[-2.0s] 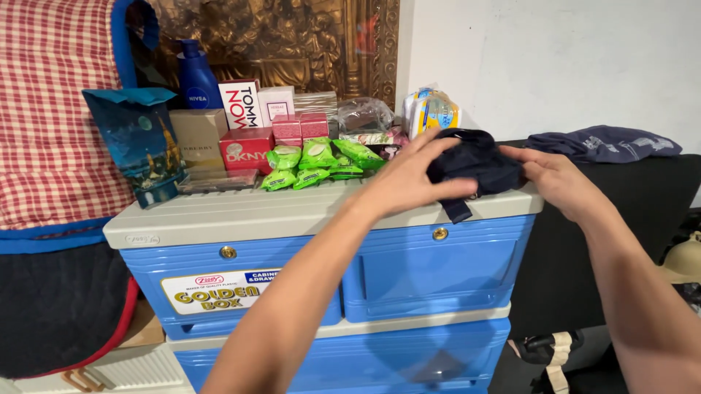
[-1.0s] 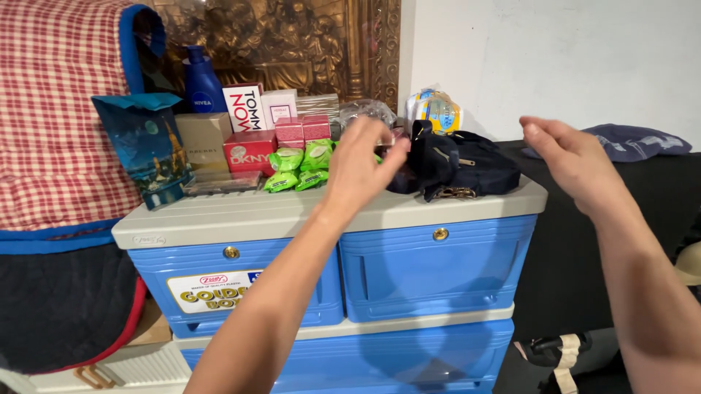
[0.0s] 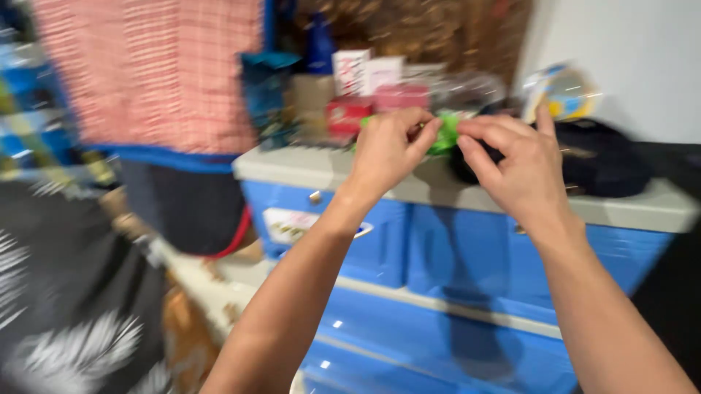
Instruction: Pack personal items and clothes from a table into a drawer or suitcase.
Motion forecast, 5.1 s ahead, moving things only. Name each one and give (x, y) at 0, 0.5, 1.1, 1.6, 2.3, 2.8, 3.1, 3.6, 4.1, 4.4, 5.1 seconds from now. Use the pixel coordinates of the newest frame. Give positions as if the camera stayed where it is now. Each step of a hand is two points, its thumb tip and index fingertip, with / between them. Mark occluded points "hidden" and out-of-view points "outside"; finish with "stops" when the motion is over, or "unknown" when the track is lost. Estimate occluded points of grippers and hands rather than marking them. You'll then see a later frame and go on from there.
tan plaid folded bag: hidden hidden hidden hidden hidden outside hidden hidden outside outside (273, 301)
left hand: (437, 122)/(428, 122) (111, 314)/(107, 310) outside outside unknown
right hand: (463, 143)/(463, 133) (122, 281)/(117, 269) outside outside outside outside outside unknown

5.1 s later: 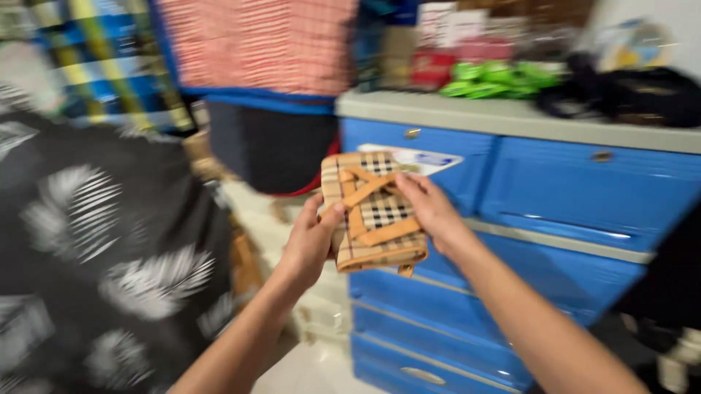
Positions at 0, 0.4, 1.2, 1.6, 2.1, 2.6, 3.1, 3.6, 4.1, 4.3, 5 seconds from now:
tan plaid folded bag: (372, 211) (580, 100) (657, 76) (644, 88) (637, 69) stops
left hand: (339, 206)/(337, 196) (533, 86)/(508, 78) (620, 59)/(602, 58) (610, 70)/(606, 70) (561, 46)/(549, 49) (344, 185)/(336, 182) outside outside outside outside unknown
right hand: (399, 177)/(390, 178) (604, 82)/(592, 81) (693, 48)/outside (667, 64)/(651, 77) (634, 7)/(634, 3) (345, 158)/(340, 144) outside outside outside outside outside

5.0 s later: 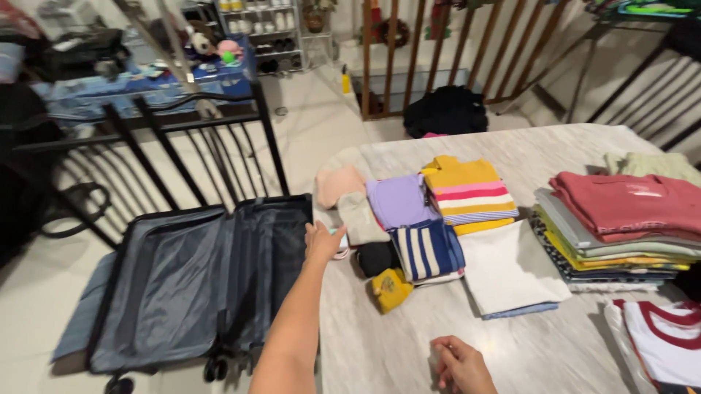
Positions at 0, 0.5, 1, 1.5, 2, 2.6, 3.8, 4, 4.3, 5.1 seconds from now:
light blue charger with coiled cable: (341, 243) (341, 240) (349, 269) (532, 372) outside hidden hidden hidden hidden hidden
left hand: (345, 228)/(317, 219) (355, 251)/(331, 236) (352, 268)/(344, 253) (520, 369)/(518, 338) outside unknown
right hand: (440, 348)/(432, 344) (440, 338)/(433, 338) (443, 333)/(437, 334) (549, 377)/(540, 351) outside unknown

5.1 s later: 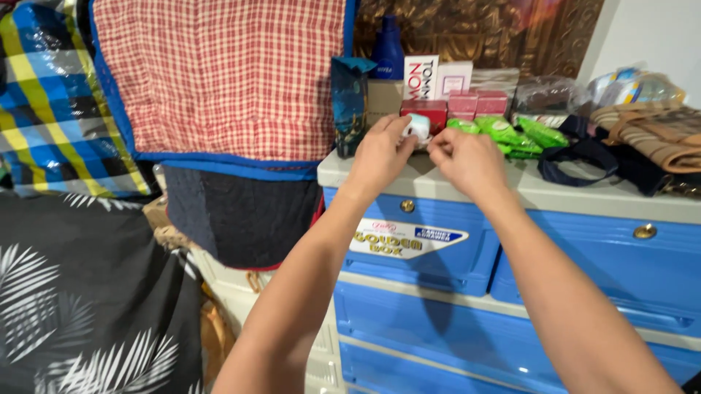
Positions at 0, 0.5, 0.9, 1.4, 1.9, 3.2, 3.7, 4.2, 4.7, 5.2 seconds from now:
left hand: (414, 141)/(408, 119) (350, 248)/(350, 237) outside/(329, 393) outside outside unknown
right hand: (430, 151)/(434, 146) (397, 206)/(400, 199) (343, 351)/(341, 343) outside outside outside outside unknown

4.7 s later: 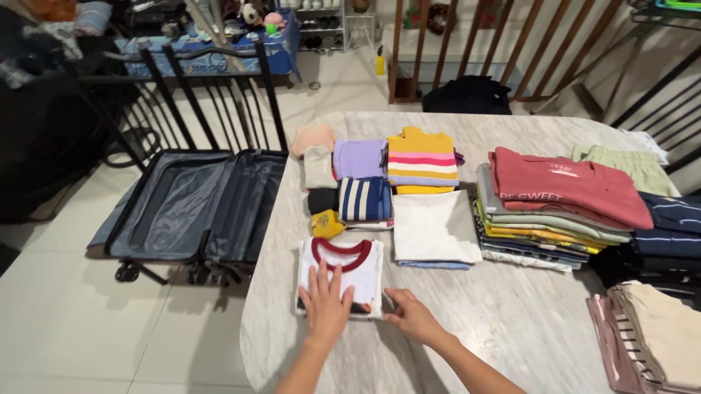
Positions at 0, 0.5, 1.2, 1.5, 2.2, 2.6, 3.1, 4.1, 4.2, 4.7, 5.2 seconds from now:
folded beige and striped shirts: (663, 334) (663, 334) (692, 340) (690, 339) (520, 327) (500, 320) (505, 306) (512, 319) (513, 317) (519, 332) (506, 308)
folded pink shirt stack: (613, 348) (613, 348) outside outside outside outside outside stops
left hand: (352, 289)/(338, 264) (411, 286)/(404, 264) (666, 344)/(631, 330) (666, 344)/(624, 320) (484, 338)/(466, 328) (529, 379)/(515, 332) (524, 349)/(509, 313) (515, 366)/(524, 325) (515, 356)/(518, 325) outside/(528, 357) (490, 384)/(495, 380)
right hand: (385, 318)/(385, 289) (478, 285)/(485, 261) outside outside (583, 344)/(578, 338) (561, 339)/(558, 333) (592, 340)/(563, 344) (611, 353)/(595, 347) (612, 356)/(587, 354) (571, 367)/(556, 348) (546, 324)/(534, 322)

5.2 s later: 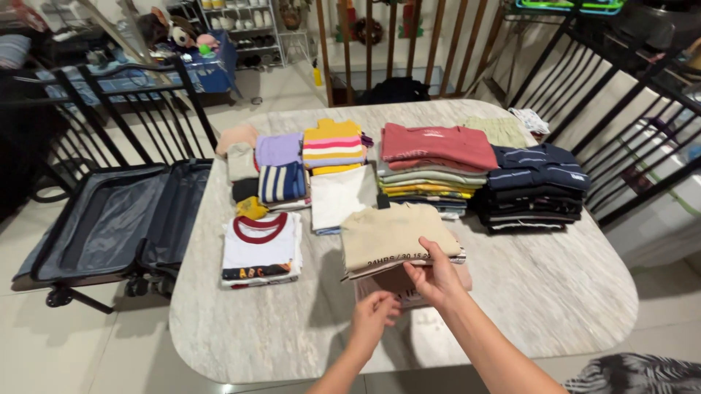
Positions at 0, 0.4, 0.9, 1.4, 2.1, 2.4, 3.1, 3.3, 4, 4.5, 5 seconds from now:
folded beige and striped shirts: (399, 238) (368, 246) (419, 259) (487, 332) outside outside outside outside outside hidden hidden
left hand: (390, 298)/(396, 297) (335, 237)/(357, 220) (364, 240)/(393, 235) (441, 296)/(456, 306) outside outside outside outside outside unknown
right hand: (423, 239)/(418, 242) (404, 257)/(398, 251) (478, 258)/(463, 254) (569, 351)/(535, 335) outside outside unknown

